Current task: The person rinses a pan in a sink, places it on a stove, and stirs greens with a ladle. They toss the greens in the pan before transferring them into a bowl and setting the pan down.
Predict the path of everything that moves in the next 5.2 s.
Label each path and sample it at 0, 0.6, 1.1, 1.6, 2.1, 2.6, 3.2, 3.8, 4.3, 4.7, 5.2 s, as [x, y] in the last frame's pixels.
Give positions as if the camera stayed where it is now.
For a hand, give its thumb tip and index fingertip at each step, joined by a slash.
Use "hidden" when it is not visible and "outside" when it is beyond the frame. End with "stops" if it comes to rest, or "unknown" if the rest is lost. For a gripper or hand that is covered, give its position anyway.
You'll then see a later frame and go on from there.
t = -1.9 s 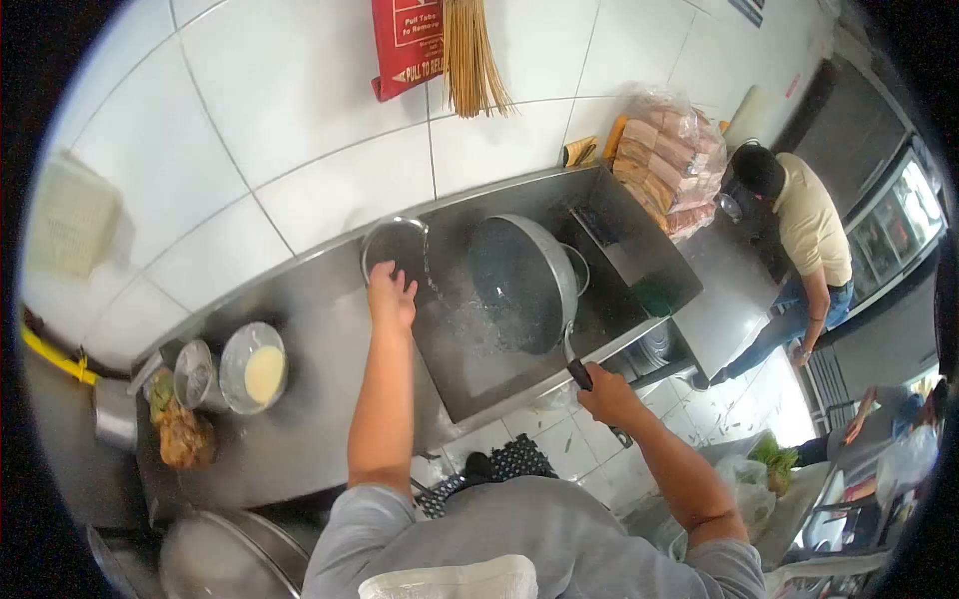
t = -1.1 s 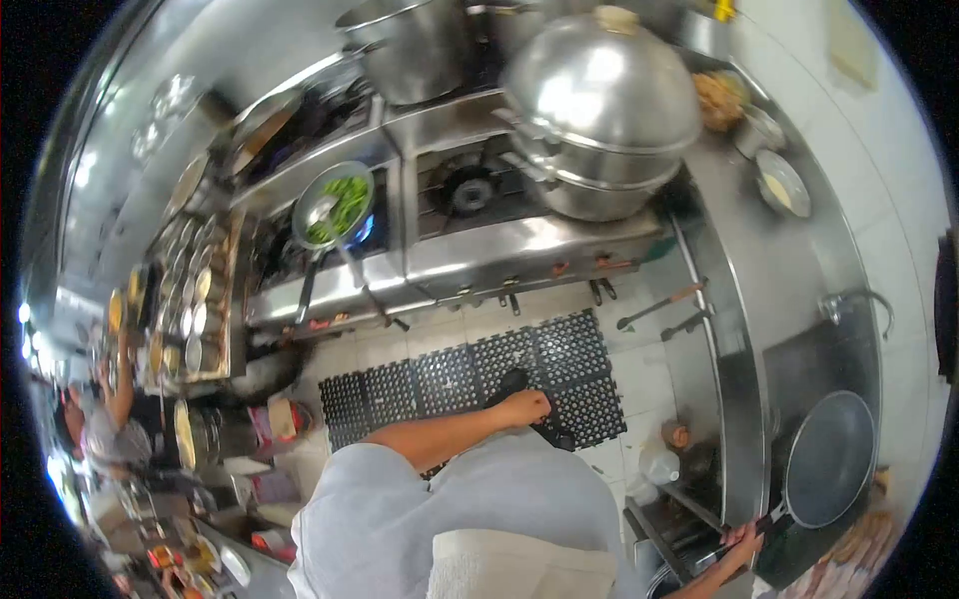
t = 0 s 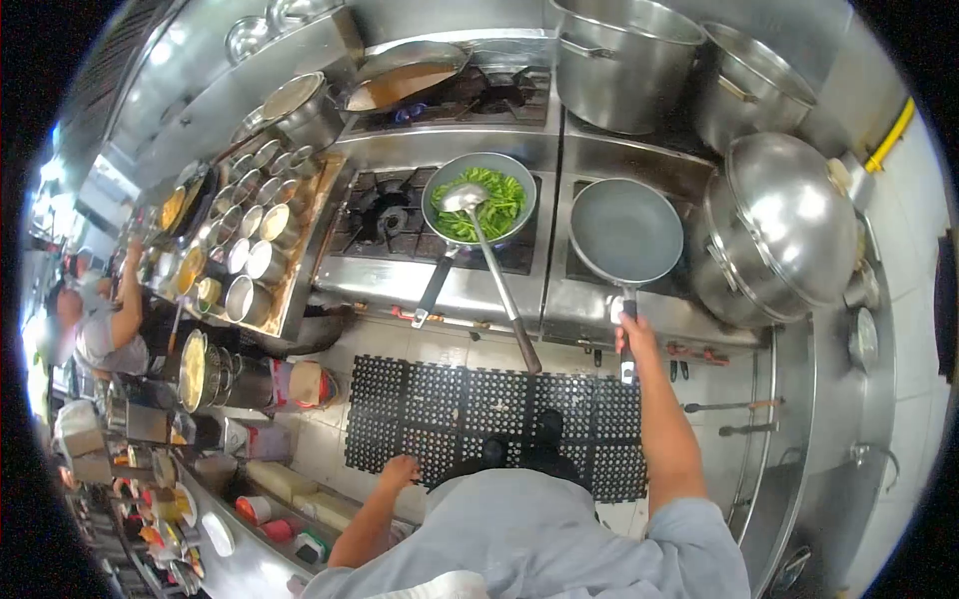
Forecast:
empty gray frying pan: [626, 232] [624, 211] stops
gray frying pan with greens: [479, 201] [479, 201] [476, 201] [469, 200] [467, 200] [464, 200] [464, 198] [462, 198] [459, 198] stops
long steel ladle: [494, 267] [484, 247] [485, 248] [494, 238] [510, 228] [507, 252] [495, 242] [496, 233] [505, 236] [479, 228] [486, 248]
chopped leafy greens: [491, 205] [491, 205] [464, 201] [471, 204] [471, 207] [469, 207] [471, 210] [461, 212] [469, 204] [474, 208] [477, 201]
left hand: [413, 456]/[417, 460] [407, 304]/[424, 313] [434, 277]/[446, 288] [423, 302]/[429, 311] [418, 309]/[428, 316] [416, 309]/[427, 315] [416, 309]/[430, 316] [414, 310]/[427, 316] [415, 313]/[427, 318] [417, 319]/[427, 325] [411, 321]/[421, 325]
right hand: [621, 310]/[621, 317] [494, 325]/[515, 292] [510, 315]/[525, 291] [516, 305]/[531, 285] [527, 293]/[540, 272] [536, 316]/[549, 292] [517, 300]/[531, 280] [529, 300]/[543, 279] [523, 301]/[537, 284] [502, 289]/[517, 273] [519, 303]/[527, 280]

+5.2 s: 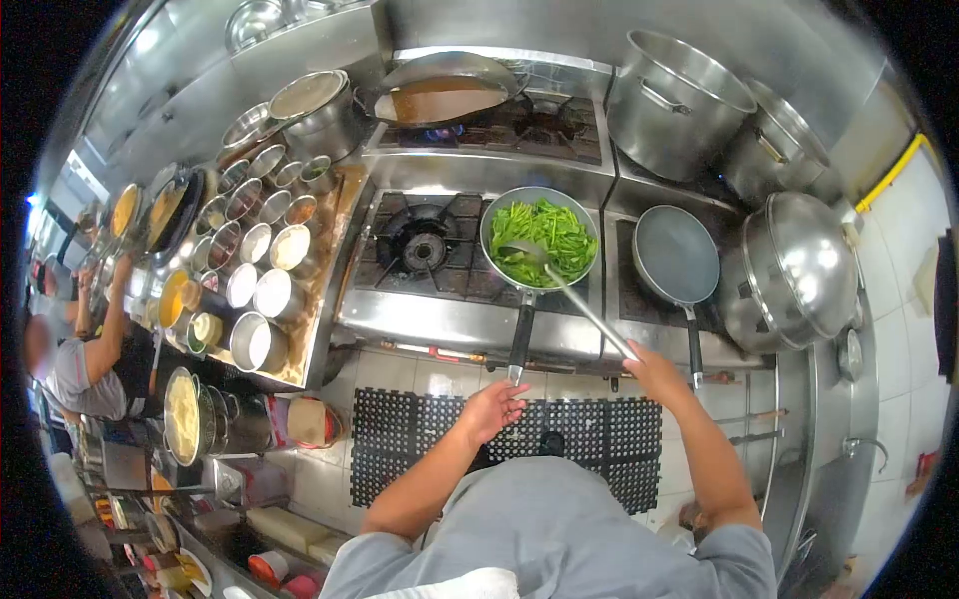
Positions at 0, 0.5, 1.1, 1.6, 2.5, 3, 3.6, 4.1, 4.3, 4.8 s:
long steel ladle: [575, 297] [595, 282] [588, 304] [580, 302] [595, 277] [598, 302] [579, 297] [593, 277] [578, 286] [608, 278]
left hand: [505, 377]/[515, 380] [507, 376]/[516, 375] [523, 341]/[527, 345] [513, 367]/[520, 366] [496, 392]/[506, 393] [482, 413]/[491, 415] [494, 400]/[505, 403] [509, 388]/[519, 389] [513, 389]/[522, 391] [506, 360]/[514, 361]
right hand: [624, 356]/[625, 332] [643, 346]/[647, 324] [641, 362]/[643, 345] [626, 367]/[631, 346] [630, 350]/[636, 332] [642, 358]/[644, 341] [601, 364]/[612, 345] [628, 345]/[635, 324] [627, 344]/[633, 322] [642, 341]/[646, 323]

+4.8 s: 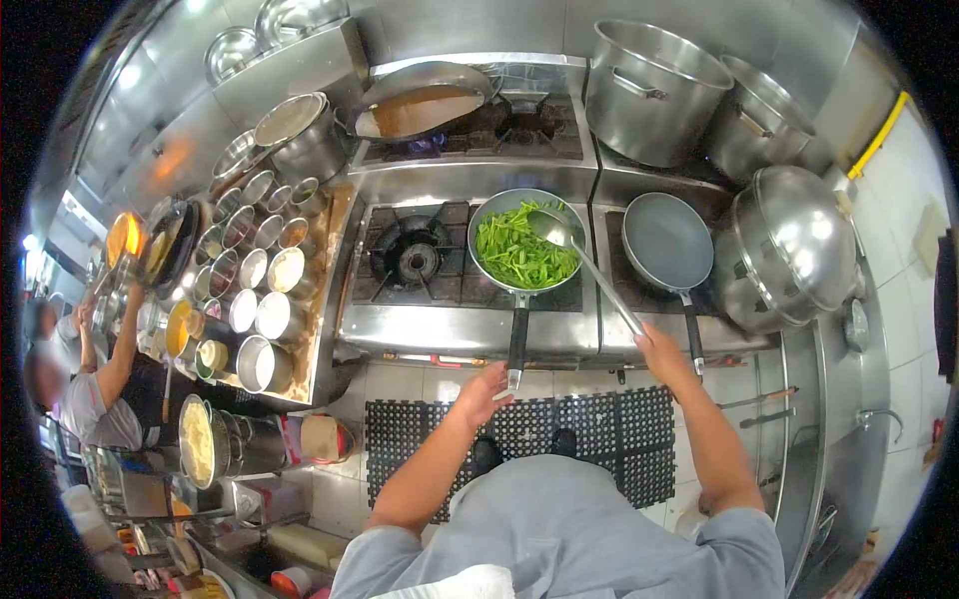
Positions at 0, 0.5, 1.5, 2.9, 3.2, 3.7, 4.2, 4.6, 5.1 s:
gray frying pan with greens: [526, 241] [527, 243] [530, 257] [517, 261] stops
long steel ladle: [595, 273] [579, 305] [603, 273] [597, 281] [619, 295] [579, 305] [570, 311] [573, 316] [587, 339]
chopped leafy greens: [521, 247] [526, 241] [532, 218] [510, 220] [510, 274] [518, 269] [520, 269] [518, 272] [517, 262]
left hand: [500, 363]/[509, 362] [512, 355]/[521, 358] [543, 387]/[535, 397] [532, 388]/[527, 398] [526, 366]/[518, 375] [515, 383]/[520, 384] [515, 390]/[518, 389] stops
right hand: [634, 332]/[638, 314] [640, 350]/[642, 333] [679, 331]/[681, 304] [667, 342]/[671, 317] [693, 353]/[690, 324] [628, 366]/[631, 343] [619, 367]/[625, 347] [628, 375]/[629, 352] [645, 387]/[648, 364]

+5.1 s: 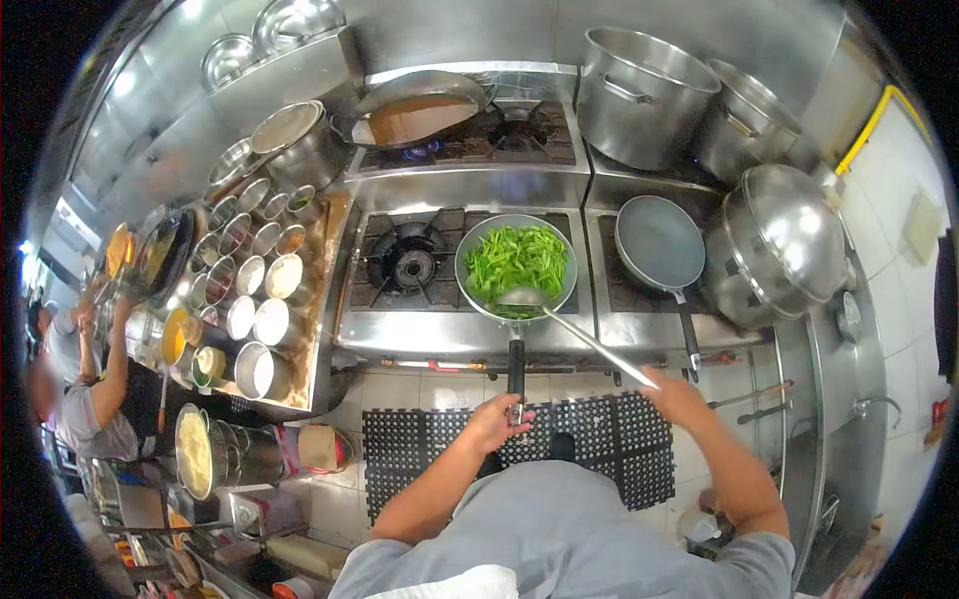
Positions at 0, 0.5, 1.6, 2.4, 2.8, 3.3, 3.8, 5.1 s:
long steel ladle: [586, 337] [583, 287] [567, 311] [588, 320] [574, 318] [577, 299] [587, 293] [613, 276]
chopped leafy greens: [515, 264] [515, 273] [503, 280] [507, 267] [507, 266] [512, 277] [517, 277] [512, 291]
left hand: [516, 392]/[518, 396] [517, 395]/[521, 396] [512, 392]/[519, 388] [512, 393]/[519, 387] [515, 393]/[522, 389] [517, 395]/[523, 392] [518, 389]/[522, 388] [536, 362]/[529, 368]
right hand: [645, 381]/[646, 359] [618, 353]/[625, 334] [631, 373]/[632, 354] [646, 376]/[649, 358] [631, 364]/[633, 351] [629, 354]/[630, 334] [626, 360]/[632, 343] [698, 291]/[689, 288]

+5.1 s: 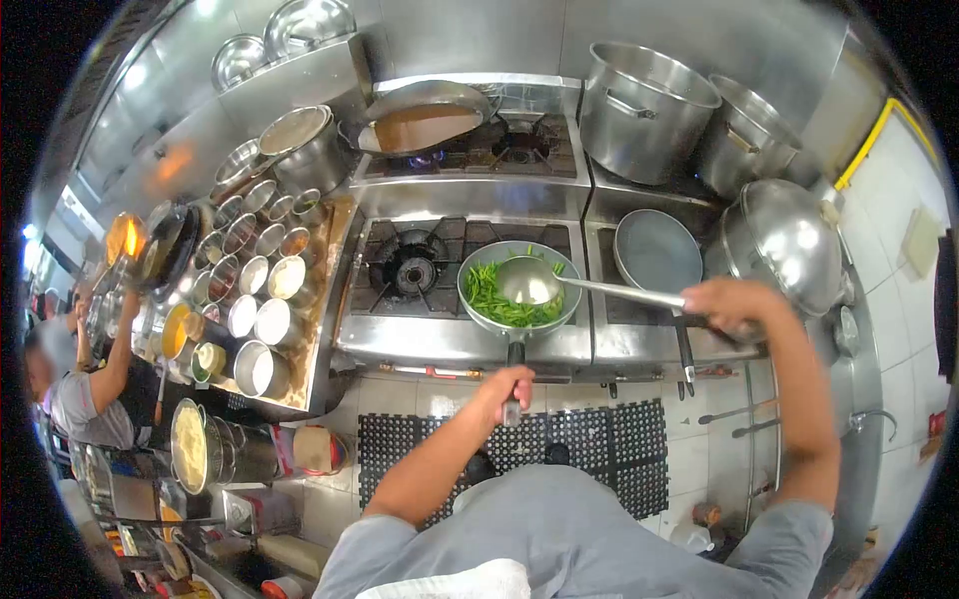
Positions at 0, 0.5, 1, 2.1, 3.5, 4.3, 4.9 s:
gray frying pan with greens: [518, 288] [523, 297] [512, 297] [507, 279] [522, 307] [515, 283] [512, 283]
long steel ladle: [608, 288] [619, 317] [616, 321] [582, 301] [601, 325] [578, 294] [583, 322]
chopped leafy greens: [509, 299] [520, 302] [506, 303] [499, 242] [518, 265] [512, 281] [504, 288]
left hand: [531, 370]/[523, 375] [521, 384]/[509, 391] [519, 377]/[509, 383] [524, 403]/[516, 413] [524, 415]/[517, 426] [521, 369]/[519, 377] [505, 405]/[513, 405]
right hand: [690, 303]/[682, 300] [699, 313]/[693, 303] [692, 328]/[680, 304] [653, 364]/[653, 337] [678, 365]/[671, 340] [628, 358]/[630, 337] [640, 376]/[641, 354]

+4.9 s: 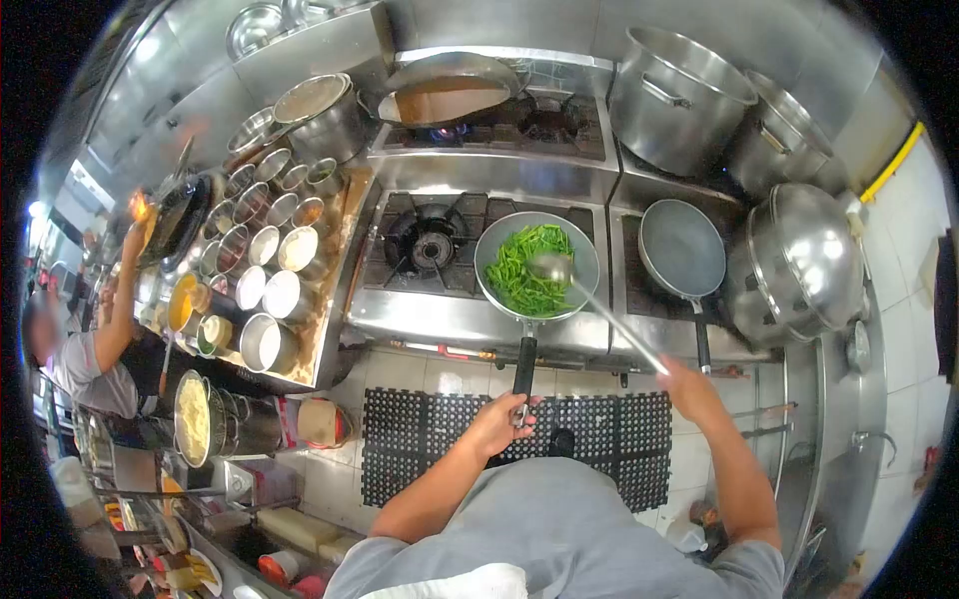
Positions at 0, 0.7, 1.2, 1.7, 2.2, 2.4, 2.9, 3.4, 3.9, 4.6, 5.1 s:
long steel ladle: [607, 313] [586, 314] [603, 318] [609, 325] [585, 305] [588, 319] [612, 321] [583, 303] [573, 274] [619, 300] [609, 303]
chopped leafy greens: [527, 271] [538, 274] [536, 280] [534, 275] [539, 274] [538, 280] [533, 270] [531, 276] [537, 275] [541, 283] [532, 301]
left hand: [521, 393]/[528, 394] [518, 388]/[527, 390] [518, 389]/[525, 391] [524, 393]/[529, 397] [528, 396]/[534, 397] [527, 394]/[534, 397] [522, 396]/[529, 398] [522, 396]/[529, 399] [524, 396]/[529, 390] [524, 368]/[530, 376] [541, 374]/[530, 382]
right hand: [661, 374]/[662, 351] [644, 374]/[647, 353] [662, 371]/[664, 353] [666, 372]/[664, 351] [628, 368]/[635, 349] [640, 381]/[643, 359] [652, 389]/[656, 366] [635, 372]/[637, 354] [616, 342]/[621, 322] [669, 363]/[673, 348] [690, 352]/[679, 335]

